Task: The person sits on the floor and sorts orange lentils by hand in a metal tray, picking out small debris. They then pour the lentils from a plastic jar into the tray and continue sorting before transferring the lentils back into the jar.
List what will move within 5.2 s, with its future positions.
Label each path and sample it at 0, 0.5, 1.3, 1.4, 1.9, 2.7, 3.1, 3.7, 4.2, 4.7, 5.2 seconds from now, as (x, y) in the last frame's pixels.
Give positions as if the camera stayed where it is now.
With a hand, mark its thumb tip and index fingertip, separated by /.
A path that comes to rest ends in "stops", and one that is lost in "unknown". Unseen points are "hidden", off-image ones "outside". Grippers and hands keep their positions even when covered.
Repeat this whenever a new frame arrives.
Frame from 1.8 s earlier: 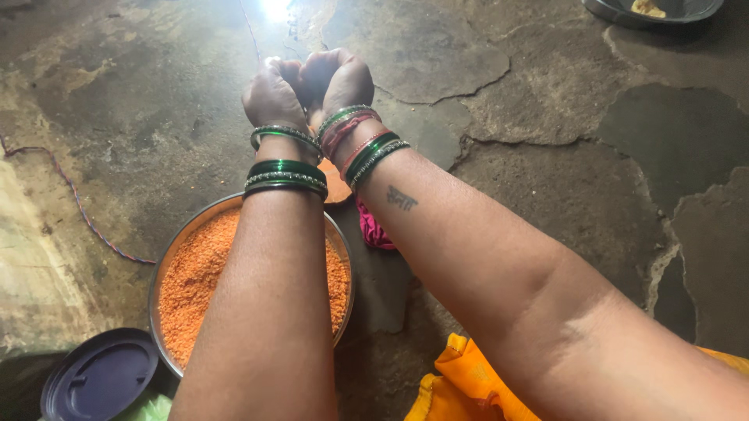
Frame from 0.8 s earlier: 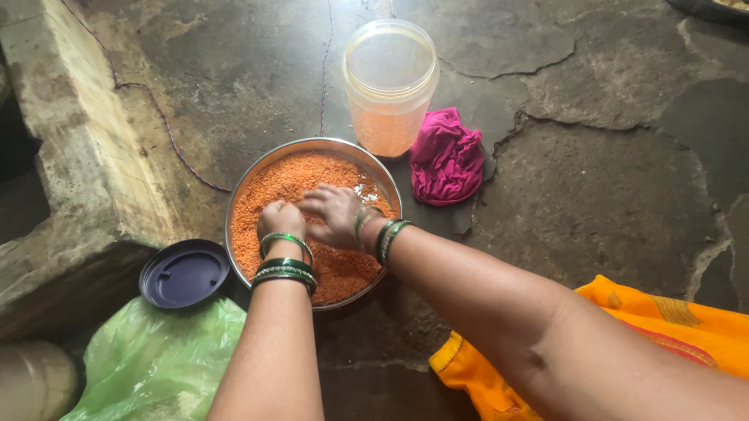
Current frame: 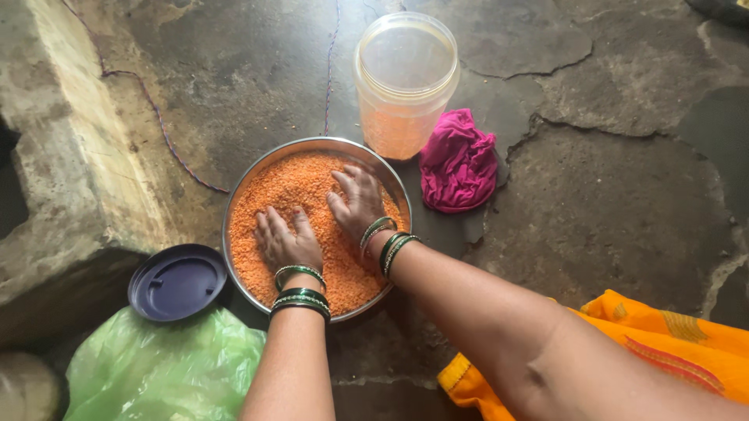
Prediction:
handful of orange lentils: hidden (312, 205) (316, 201) (313, 182) (350, 28) (389, 47) hidden hidden hidden hidden hidden
left hand: (298, 207)/(267, 205) (286, 196)/(296, 191) (270, 183)/(300, 175) (264, 164)/(295, 155) outside (357, 17)/(375, 25) (360, 26)/(373, 25) (271, 81)/(280, 89) (289, 207)/(272, 211) (306, 216)/(274, 210) (311, 210)/(295, 204)
right hand: (328, 197)/(330, 175) (321, 180)/(310, 184) (324, 169)/(310, 169) (322, 149)/(306, 151) outside (405, 20)/(390, 15) (400, 25)/(397, 25) (328, 61)/(341, 83) (317, 278)/(291, 245) (317, 258)/(299, 235) (319, 201)/(318, 192)

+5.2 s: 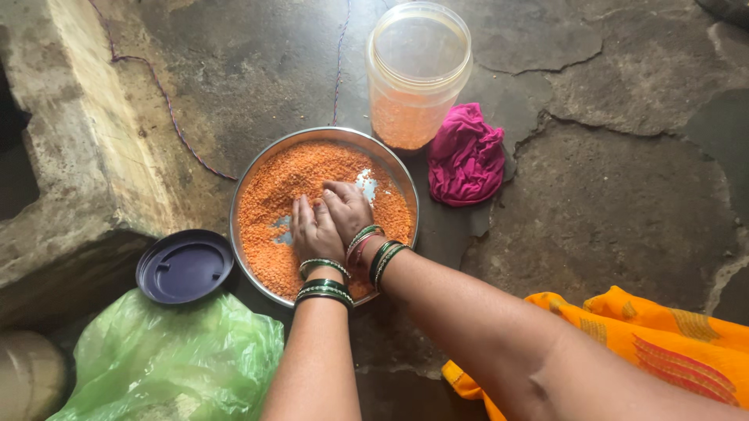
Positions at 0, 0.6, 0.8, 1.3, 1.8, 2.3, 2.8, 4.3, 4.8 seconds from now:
handful of orange lentils: hidden (321, 196) (323, 176) (326, 101) (374, 21) (397, 27) hidden hidden hidden
left hand: (319, 201)/(303, 195) (282, 180)/(308, 166) (291, 151)/(307, 142) (292, 76)/(306, 68) outside outside (372, 14)/(392, 15) (306, 203)/(289, 195) (300, 178)/(272, 161)
right hand: (327, 192)/(326, 183) (336, 168)/(323, 165) (334, 149)/(318, 146) (339, 71)/(318, 66) outside (422, 0)/(409, 3) (415, 12)/(399, 13) (336, 273)/(307, 261) (314, 170)/(307, 152)

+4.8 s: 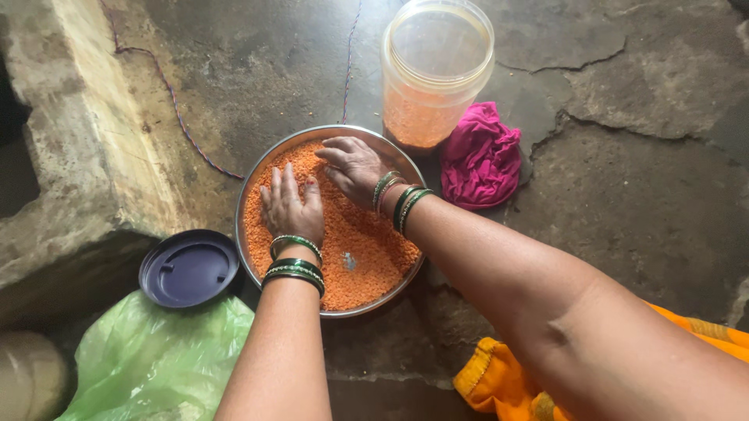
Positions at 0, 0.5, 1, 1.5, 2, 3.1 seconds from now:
handful of orange lentils: hidden hidden (328, 200) (334, 196) (327, 96) (406, 19)
left hand: (312, 180)/(284, 163) (321, 189)/(301, 176) (292, 184)/(308, 175) (294, 175)/(317, 167) (278, 69)/(306, 59) outside
right hand: (325, 172)/(318, 154) (325, 183)/(320, 170) (339, 170)/(323, 172) (343, 167)/(327, 164) (344, 60)/(318, 57) outside

